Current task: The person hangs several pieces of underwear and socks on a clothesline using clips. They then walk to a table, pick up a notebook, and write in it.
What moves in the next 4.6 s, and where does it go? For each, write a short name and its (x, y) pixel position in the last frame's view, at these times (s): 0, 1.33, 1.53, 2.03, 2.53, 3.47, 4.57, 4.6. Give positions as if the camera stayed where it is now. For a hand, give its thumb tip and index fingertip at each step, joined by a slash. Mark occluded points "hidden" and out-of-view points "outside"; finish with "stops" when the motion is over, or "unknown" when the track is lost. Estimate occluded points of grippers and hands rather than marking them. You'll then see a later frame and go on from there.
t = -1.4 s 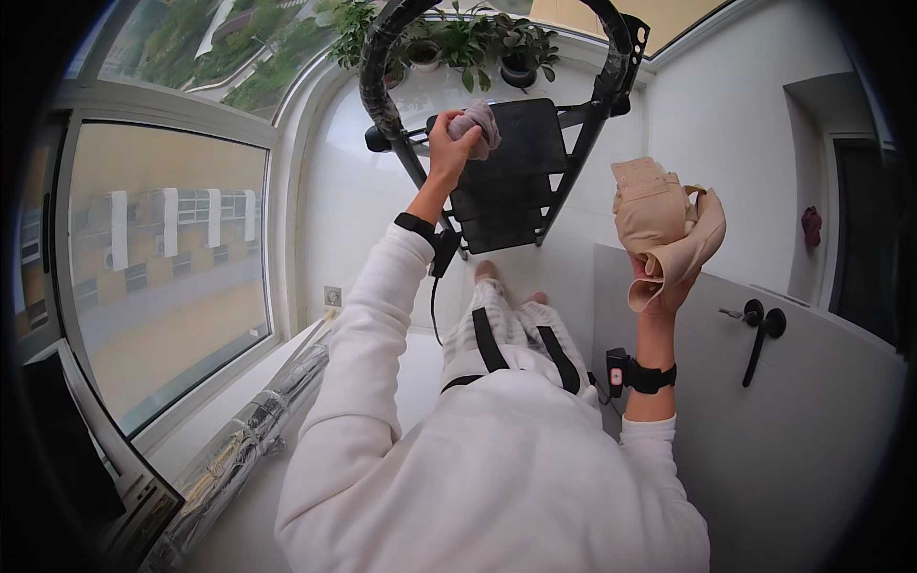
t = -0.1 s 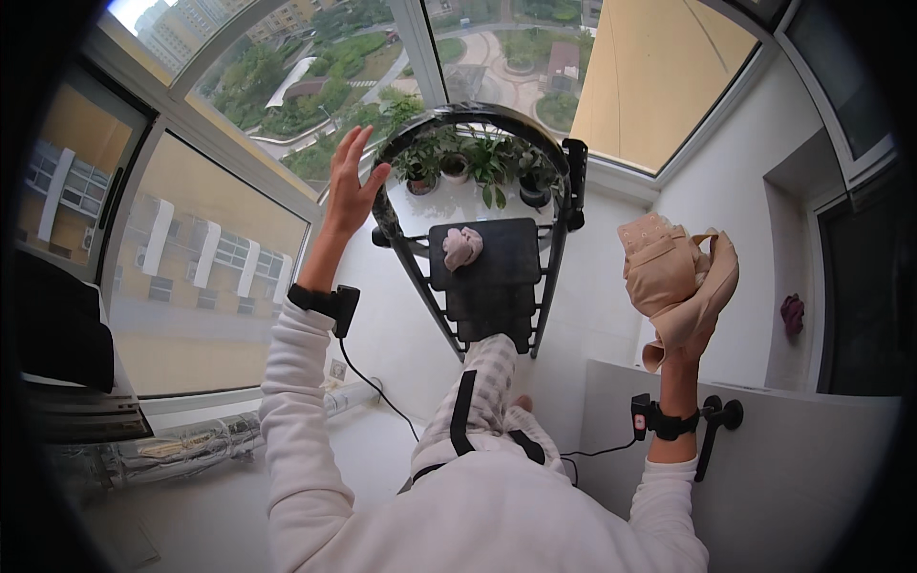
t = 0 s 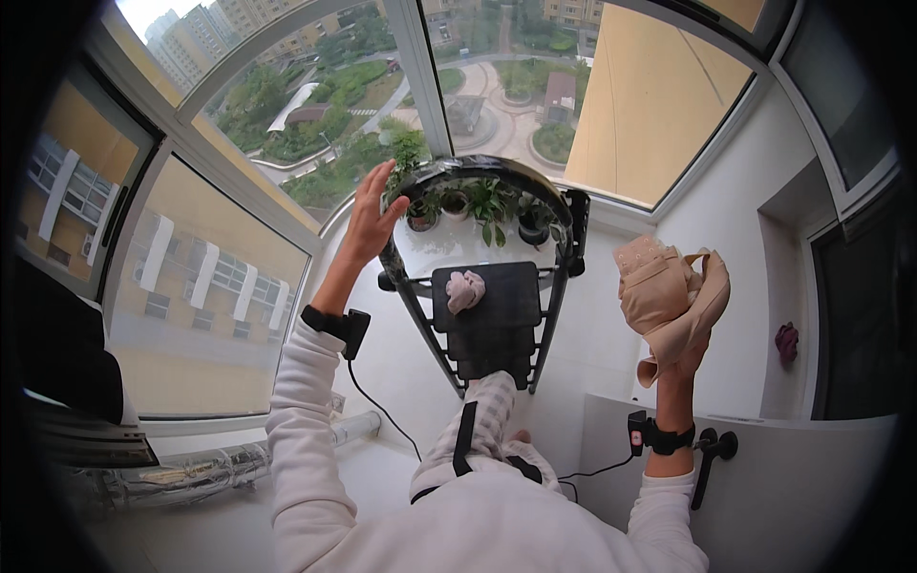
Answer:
beige bra: (671, 301) outside outside outside outside outside outside outside
cream underpants: hidden hidden hidden outside outside (355, 0) outside outside
left hand: (404, 202)/(392, 165) (418, 228)/(419, 201) (414, 128)/(422, 121) outside outside outside outside outside
right hand: (701, 319)/(687, 286) outside outside outside outside outside outside outside

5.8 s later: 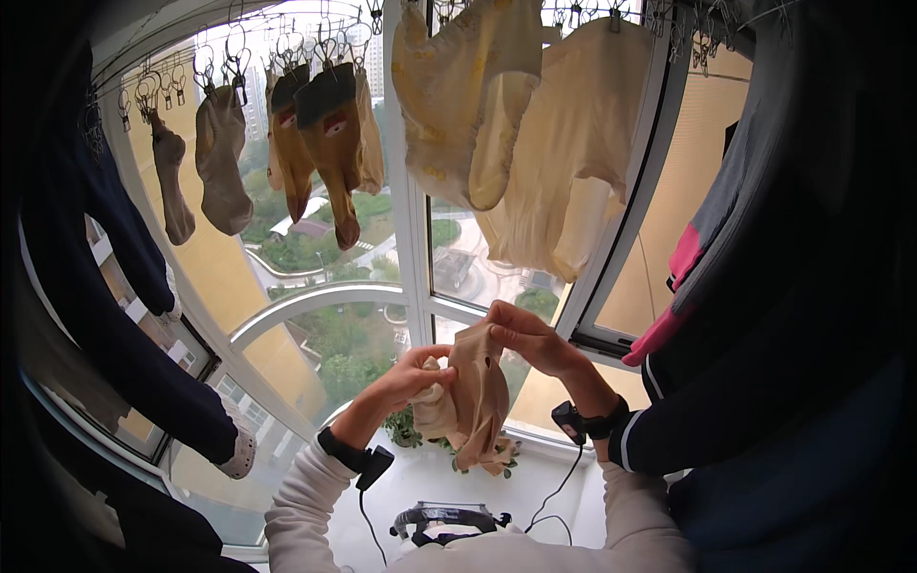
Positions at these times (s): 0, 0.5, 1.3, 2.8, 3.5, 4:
beige bra: (480, 394) (462, 386) (398, 396) (368, 405) (389, 418) (353, 405)
cream underpants: (433, 408) (377, 408) (336, 390) (332, 397) (350, 407) (298, 390)
metal clip hanger with underwear: (580, 14) hidden hidden outside (507, 19) outside
left hand: (454, 370)/(461, 351) (417, 381)/(433, 371) (355, 365)/(378, 348) (363, 356)/(377, 344) (381, 370)/(395, 361) (337, 354)/(344, 341)
right hand: (495, 325)/(490, 331) (511, 296)/(510, 300) (461, 384)/(449, 366) unknown

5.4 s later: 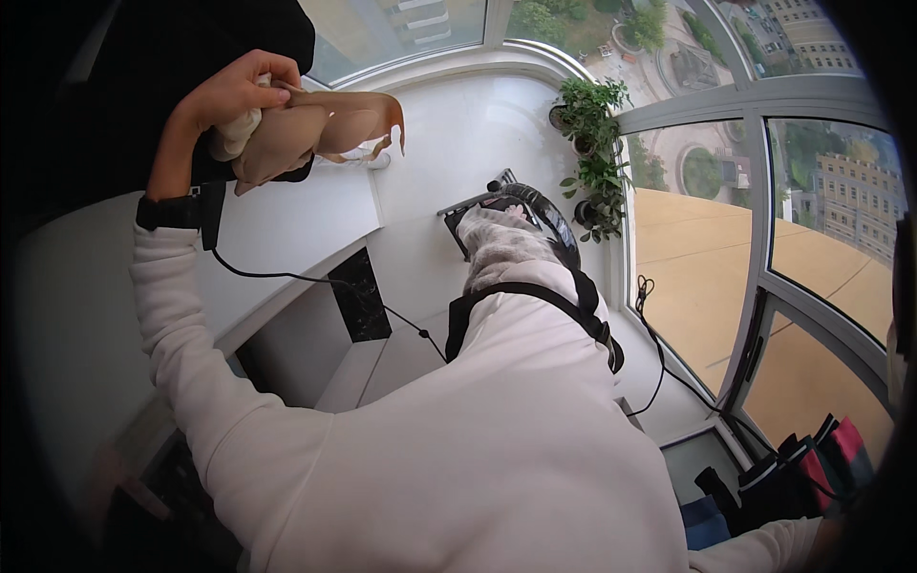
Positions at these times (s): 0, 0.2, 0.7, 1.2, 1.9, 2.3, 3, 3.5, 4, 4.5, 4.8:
beige bra: (315, 129) (268, 142) (303, 157) hidden hidden hidden hidden hidden hidden hidden hidden
cream underpants: (234, 133) (192, 147) (208, 146) hidden hidden hidden hidden hidden hidden hidden hidden
left hand: (285, 100)/(290, 101) (239, 105)/(248, 95) (282, 94)/(289, 86) unknown
right hand: (874, 266)/(875, 256) (737, 249)/(736, 238) (673, 256)/(673, 241) unknown

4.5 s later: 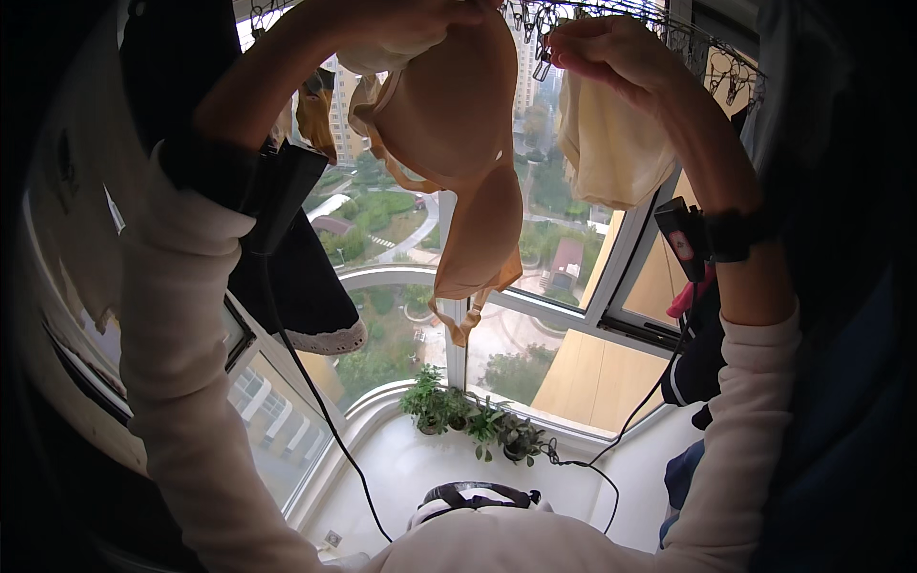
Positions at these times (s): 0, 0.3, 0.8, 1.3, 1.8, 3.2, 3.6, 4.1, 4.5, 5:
beige bra: (466, 150) (481, 177) (489, 162) (500, 164) (497, 159) (551, 112) (586, 129) (619, 149) (601, 164) (604, 161)
cream underpants: (380, 53) (400, 62) (415, 58) (398, 62) (394, 69) (367, 91) (453, 102) (565, 133) (563, 105) (576, 106)
metal clip hanger with underwear: (609, 32) (619, 41) (633, 49) (628, 43) (628, 43) (597, 34) (605, 42) (622, 57) (651, 65) hidden
left hand: (470, 13)/(479, 3) (489, 29)/(496, 20) (501, 24)/(498, 15) (476, 14)/(471, 9) (469, 12)/(468, 7) (398, 22)/(398, 26) (535, 71)/(541, 59) (612, 82)/(605, 85) (615, 70)/(616, 71) (633, 61)/(631, 64)
right hand: (562, 40)/(551, 35) (554, 23)/(553, 31) (539, 19)/(536, 29) (596, 179)/(567, 171) (560, 170)/(520, 167) (670, 24)/(663, 30) (647, 34)/(645, 39) (649, 42)/(646, 44) (648, 30)/(651, 42) (659, 34)/(661, 46)

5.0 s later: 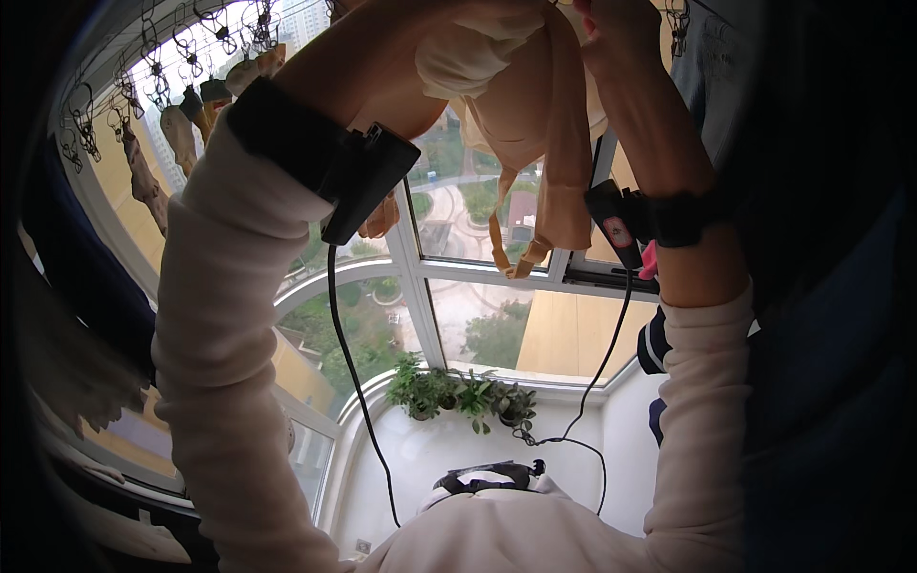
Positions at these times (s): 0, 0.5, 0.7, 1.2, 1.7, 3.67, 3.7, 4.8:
beige bra: (523, 115) (526, 116) (526, 123) (537, 117) (582, 195) stops
cream underpants: (466, 60) (469, 56) (472, 67) (492, 65) (471, 264) (424, 324) (423, 325) (422, 335)
left hand: outside outside/(534, 9) outside/(527, 11) outside/(536, 3) (430, 194)/(452, 200) (388, 264)/(418, 272) (388, 262)/(417, 272) (388, 282)/(401, 277)
right hand: outside outside outside outside (489, 281)/(494, 248) (453, 342)/(452, 311) (452, 339)/(451, 310) (423, 327)/(423, 320)

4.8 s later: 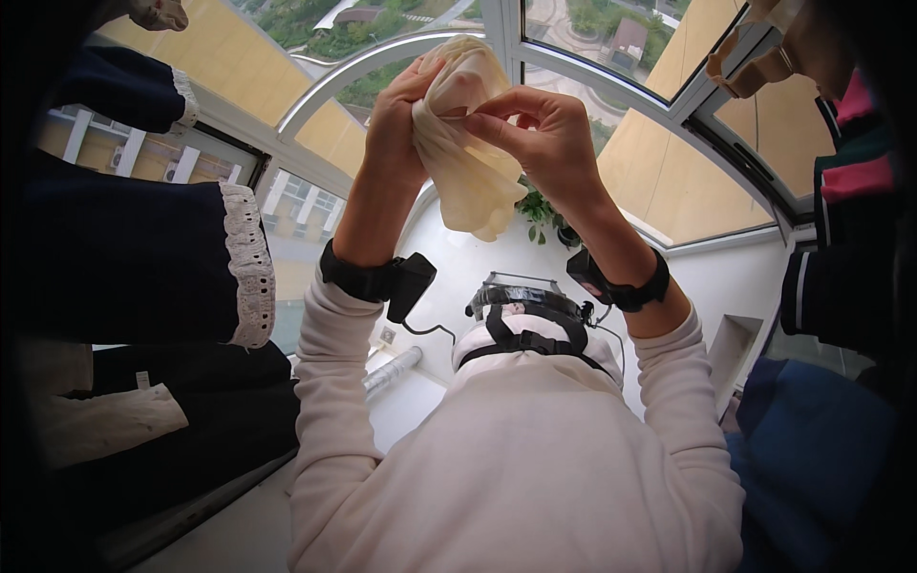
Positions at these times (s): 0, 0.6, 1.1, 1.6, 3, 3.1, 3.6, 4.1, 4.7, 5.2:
cream underpants: (467, 140) (482, 138) (440, 132) (469, 121) (573, 154) (570, 150) (544, 163) (478, 172) (435, 161) (407, 157)
left hand: (428, 57)/(453, 52) (441, 59)/(463, 54) (405, 60)/(421, 55) (404, 29)/(430, 27) (504, 135)/(516, 130) (482, 126)/(497, 118) (490, 163)/(480, 150) (471, 141)/(509, 135) (383, 116)/(434, 82) (403, 112)/(408, 72)
right hand: (468, 130)/(473, 119) (567, 109)/(562, 103) (676, 136)/(683, 139) (575, 179)/(581, 120) (629, 101)/(623, 79) (633, 106)/(631, 94) (630, 92)/(607, 93) (458, 139)/(444, 151) (426, 301)/(419, 293) (492, 183)/(503, 170)

